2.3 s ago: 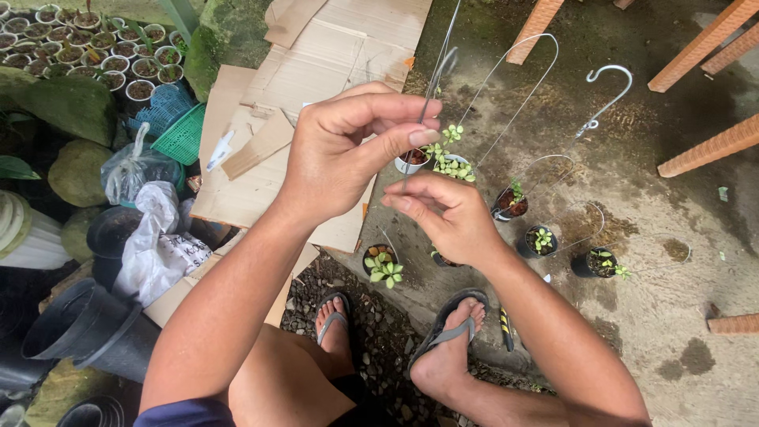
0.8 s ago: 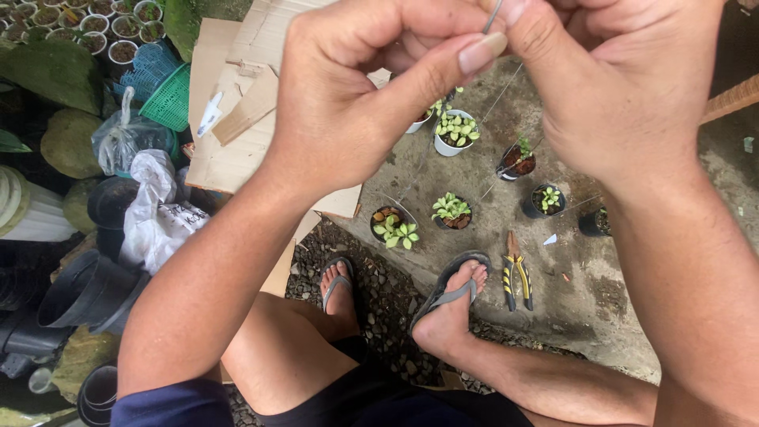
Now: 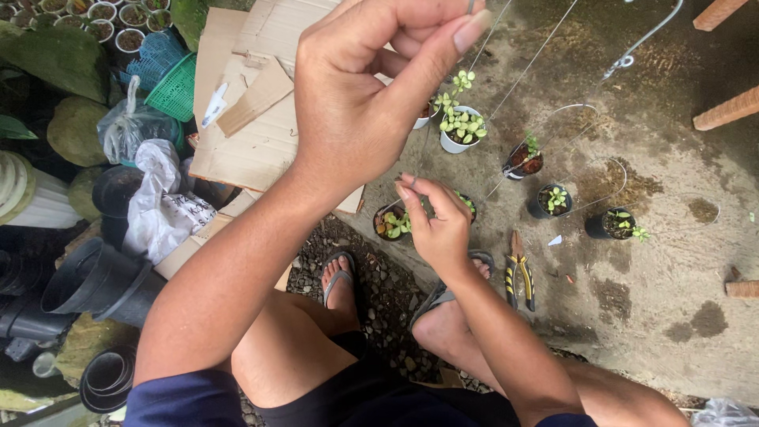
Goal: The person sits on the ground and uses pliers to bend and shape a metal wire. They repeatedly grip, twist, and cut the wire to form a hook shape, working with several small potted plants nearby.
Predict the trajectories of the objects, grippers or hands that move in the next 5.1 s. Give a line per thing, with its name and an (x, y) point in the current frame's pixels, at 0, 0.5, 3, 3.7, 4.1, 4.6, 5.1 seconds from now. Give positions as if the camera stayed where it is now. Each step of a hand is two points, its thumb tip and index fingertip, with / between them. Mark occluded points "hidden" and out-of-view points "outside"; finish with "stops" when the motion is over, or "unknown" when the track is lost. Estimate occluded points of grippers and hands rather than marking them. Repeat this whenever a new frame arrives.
metal wire hanger with hook: (436, 95) (424, 100) (343, 13) (348, 16) (348, 18) (348, 38) (349, 44)
small dark potted plant with wire handle: (391, 223) (391, 223) (343, 210) (337, 222) (354, 216) (353, 231) (351, 228)
left hand: (466, 31)/(463, 21) (453, 33)/(446, 27) outside outside outside outside (347, 7)/outside
right hand: (405, 192)/(408, 183) (404, 185)/(408, 177) (355, 159)/(360, 157) (350, 125)/(350, 112) (357, 129)/(358, 118) (361, 138)/(358, 124) (357, 143)/(356, 130)

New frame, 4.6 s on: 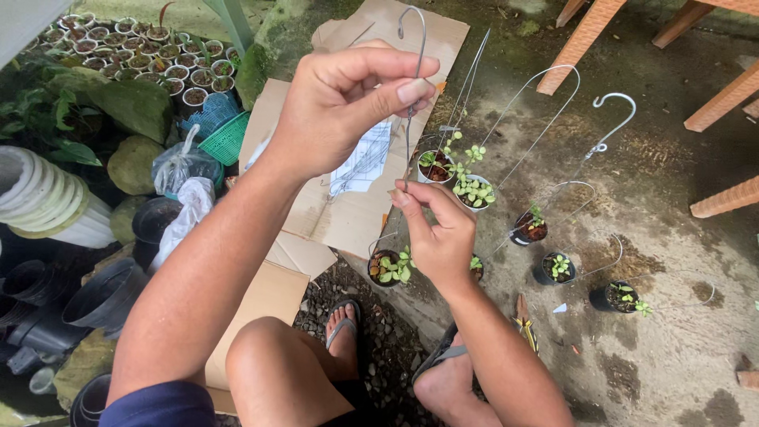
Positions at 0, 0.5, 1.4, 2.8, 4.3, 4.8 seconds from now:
metal wire hanger with hook: (409, 122) (409, 126) (408, 126) (449, 174) (460, 195) (458, 187)
small dark potted plant with wire handle: (385, 268) (383, 266) (382, 264) (386, 276) (397, 279) (392, 275)
left hand: (413, 92)/(427, 68) (417, 103)/(428, 86) (419, 110)/(427, 74) (449, 188)/(460, 171) (414, 274)/(416, 271) (428, 266)/(433, 248)
right hand: (402, 195)/(401, 183) (398, 198)/(399, 188) (400, 196)/(401, 186) (478, 150)/(460, 131) (485, 144)/(492, 145) (492, 151)/(494, 144)

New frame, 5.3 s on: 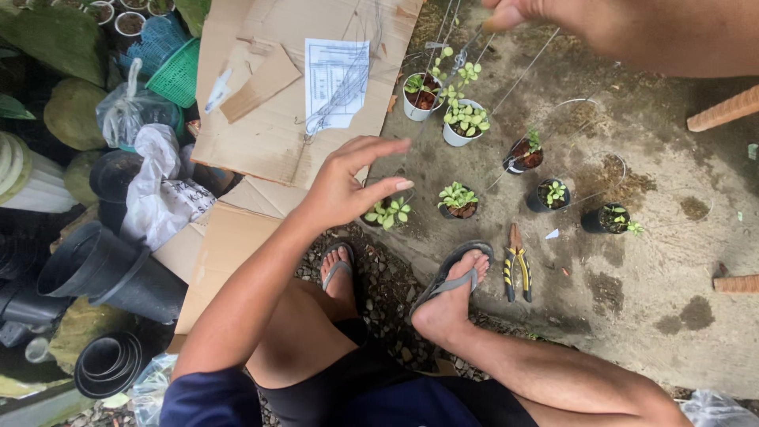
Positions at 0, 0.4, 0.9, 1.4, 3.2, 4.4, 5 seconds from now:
metal wire hanger with hook: (457, 69) (475, 57) (478, 63) (473, 48) (449, 45) (452, 40) (449, 37)
small dark potted plant with wire handle: (383, 213) (402, 188) (398, 189) (405, 182) (410, 167) stops
left hand: (399, 189)/(401, 150) (389, 182)/(388, 147) (394, 168)/(395, 150) (410, 168)/(413, 144) (417, 146)/(412, 152) stops
right hand: (449, 243)/(460, 245) (460, 257)/(475, 263) (470, 262)/(483, 271) (466, 263)/(484, 270) unknown

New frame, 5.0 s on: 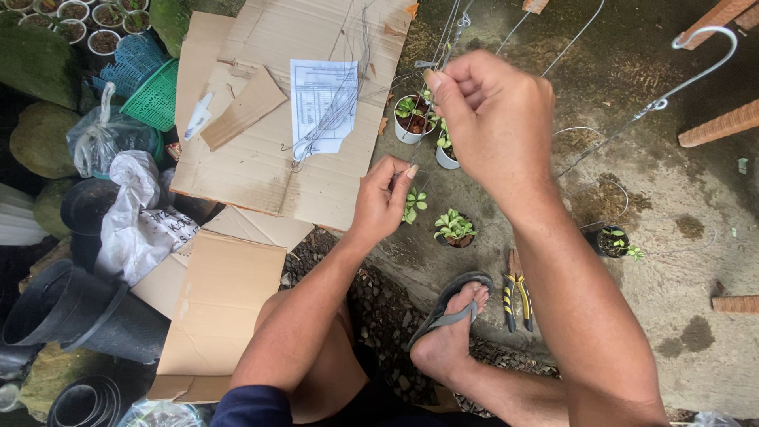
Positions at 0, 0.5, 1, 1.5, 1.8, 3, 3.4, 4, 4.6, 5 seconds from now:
metal wire hanger with hook: (447, 62) (450, 58) (450, 55) (452, 52) (466, 49) (456, 80) (444, 83) (460, 93) (455, 79) (452, 90)
left hand: (414, 171)/(407, 177) (415, 173)/(409, 179) (415, 172)/(410, 178) (418, 178)/(419, 167) (419, 178)/(420, 166) (411, 180)/(416, 173) (403, 186)/(410, 181) stops
right hand: (438, 75)/(443, 87) (436, 90)/(439, 92) (435, 89)/(440, 92) (435, 84)/(444, 72) (449, 68)/(454, 54) (439, 139)/(436, 110) (427, 157)/(422, 142) (425, 153)/(425, 142) stops

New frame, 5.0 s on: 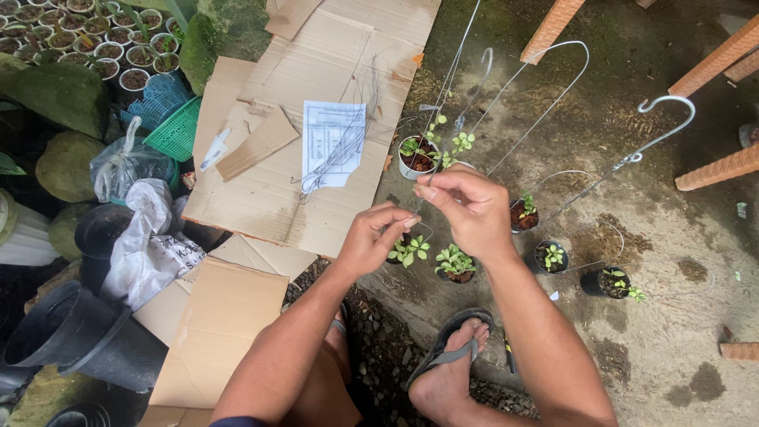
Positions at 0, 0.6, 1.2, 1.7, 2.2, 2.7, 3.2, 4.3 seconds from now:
metal wire hanger with hook: (452, 136) (454, 123) (457, 116) (439, 130) (435, 125) (449, 133) (456, 132) (418, 127)
left hand: (410, 222)/(416, 219) (413, 225)/(416, 209) (414, 223)/(415, 210) (423, 178)/(426, 162) (436, 135)/(441, 110) (449, 139)/(455, 119) (453, 137)/(456, 114) (399, 216)/(393, 212)
right hand: (427, 191)/(427, 186) (428, 186)/(425, 173) (429, 188)/(427, 175) (421, 192)/(422, 185) (410, 195)/(409, 187) (500, 120)/(516, 91) (473, 62)/(474, 67) unknown

